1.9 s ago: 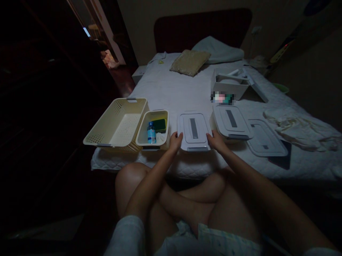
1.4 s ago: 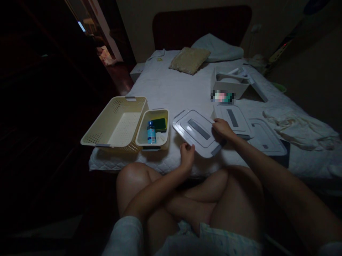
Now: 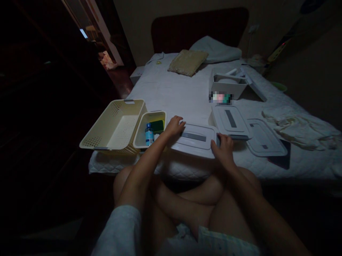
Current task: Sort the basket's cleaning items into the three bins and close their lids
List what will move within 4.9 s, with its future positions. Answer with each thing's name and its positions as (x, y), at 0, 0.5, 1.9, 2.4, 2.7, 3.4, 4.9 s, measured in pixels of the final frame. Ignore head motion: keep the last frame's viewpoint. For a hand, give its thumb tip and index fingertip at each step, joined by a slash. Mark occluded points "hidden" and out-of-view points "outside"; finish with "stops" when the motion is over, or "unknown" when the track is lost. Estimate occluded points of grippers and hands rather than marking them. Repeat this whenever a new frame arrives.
cream storage bin with white lid: (193, 140) (193, 140) (190, 130) (193, 129) stops
right hand: (213, 140)/(217, 133) (213, 140)/(216, 135) (203, 126)/(206, 120) (206, 126)/(206, 129) (207, 123)/(205, 127) (200, 155)/(199, 142) (197, 152)/(201, 146)

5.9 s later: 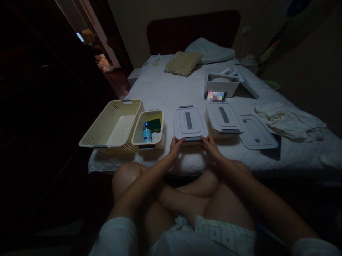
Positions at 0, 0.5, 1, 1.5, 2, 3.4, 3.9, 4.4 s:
cream storage bin with white lid: (190, 125) (193, 119) (194, 119) (194, 119) (195, 118) (199, 116) stops
white lid with grey handle: (256, 132) (256, 132) (256, 132) (256, 132) (256, 132) (252, 130) (257, 133) (276, 124)
left hand: (182, 137)/(181, 138) (188, 130)/(185, 132) (188, 129)/(185, 131) (188, 129)/(185, 131) (190, 128)/(186, 121) unknown
right hand: (202, 136)/(203, 137) (206, 130)/(208, 132) (206, 130)/(207, 131) (206, 129)/(206, 130) (209, 131)/(209, 133) (266, 135)/(270, 134) (275, 136)/(277, 137) (298, 129)/(293, 130)

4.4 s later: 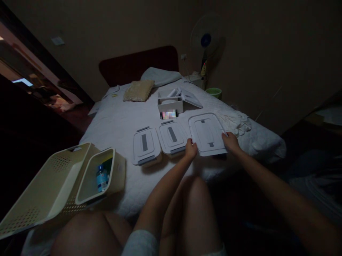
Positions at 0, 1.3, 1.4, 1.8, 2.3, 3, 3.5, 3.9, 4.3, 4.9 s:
small cream bin with bottle and sponge: (102, 176) (102, 176) (102, 176) (98, 176) (97, 177) (99, 178) (106, 180) (111, 181) (97, 181) (51, 226)
white lid with grey handle: (207, 134) (118, 162) (120, 160) (121, 161) (122, 160) (127, 159) (128, 155) (133, 148) (130, 152) (120, 156)
left hand: (195, 144)/(195, 140) (96, 174)/(99, 177) (91, 176)/(97, 178) (87, 185)/(86, 181) (90, 187)/(89, 183) (85, 185)/(86, 182) unknown
right hand: (222, 134)/(222, 134) (128, 161)/(131, 158) (129, 161)/(133, 157) (130, 161)/(133, 157) (131, 161)/(134, 157) (135, 159)/(138, 156) (137, 157)/(140, 153) (141, 151)/(145, 147) (137, 154)/(141, 150) (127, 158)/(131, 155)

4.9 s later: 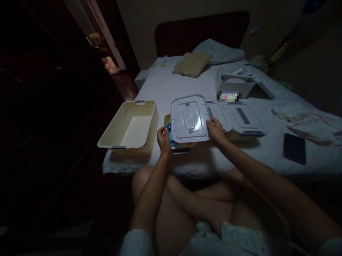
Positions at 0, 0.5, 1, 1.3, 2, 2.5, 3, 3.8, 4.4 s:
white lid with grey handle: (190, 118) (177, 116) (179, 107) (181, 109) (175, 110) (172, 115) (176, 125) (178, 130) (178, 130)
left hand: (165, 129)/(165, 127) (172, 130)/(168, 127) (174, 133)/(172, 127) (180, 136)/(177, 128) (162, 128)/(158, 124) (159, 128)/(158, 125) (164, 134)/(163, 136) (165, 138)/(165, 138) (165, 138)/(164, 135)
right hand: (206, 120)/(207, 120) (193, 122)/(196, 118) (169, 122)/(176, 110) (174, 120)/(177, 116) (189, 110)/(188, 109) (188, 117)/(191, 113) (191, 132)/(192, 127) (194, 133)/(190, 131) (189, 143)/(187, 142)

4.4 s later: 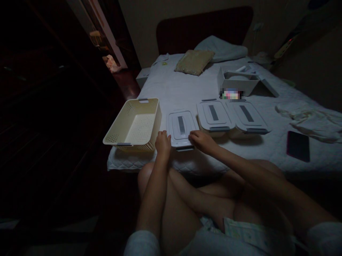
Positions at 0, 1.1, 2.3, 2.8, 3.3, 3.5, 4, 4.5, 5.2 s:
small cream bin with bottle and sponge: (183, 148) (184, 149) (184, 144) (183, 140) (181, 141) (179, 140) (177, 142) (183, 145) (183, 146)
white lid with grey handle: (182, 127) (182, 126) (182, 126) (182, 126) (182, 126) (179, 129) (180, 135) (183, 138) (183, 137)
left hand: (169, 136)/(168, 133) (178, 152)/(180, 146) (174, 139)/(173, 137) (172, 133)/(170, 134) (173, 135)/(168, 138) (173, 139)/(172, 143) (187, 148)/(188, 155) (176, 134)/(175, 137) (178, 122)/(175, 124)
right hand: (193, 140)/(190, 139) (193, 150)/(191, 144) (193, 138)/(194, 136) (194, 128)/(196, 127) (195, 128)/(195, 127) (193, 125)/(193, 124) (182, 123)/(185, 122) (185, 124)/(185, 121) (201, 143)/(202, 142)

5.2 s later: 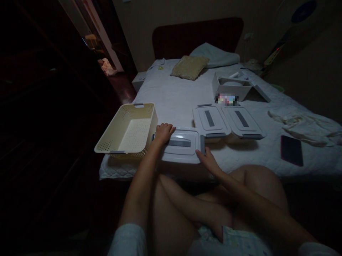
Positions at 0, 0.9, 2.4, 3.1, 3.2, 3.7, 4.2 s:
small cream bin with bottle and sponge: (180, 156) (176, 149) (178, 145) stops
white lid with grey handle: (179, 144) (177, 132) (176, 127) stops
left hand: (174, 128)/(171, 130) (164, 133)/(161, 134) unknown
right hand: (197, 150)/(198, 148) (181, 115)/(181, 111) (187, 130)/(186, 129) (183, 153)/(180, 143) (183, 152)/(180, 143) (184, 151)/(182, 145) (181, 151)/(183, 145)

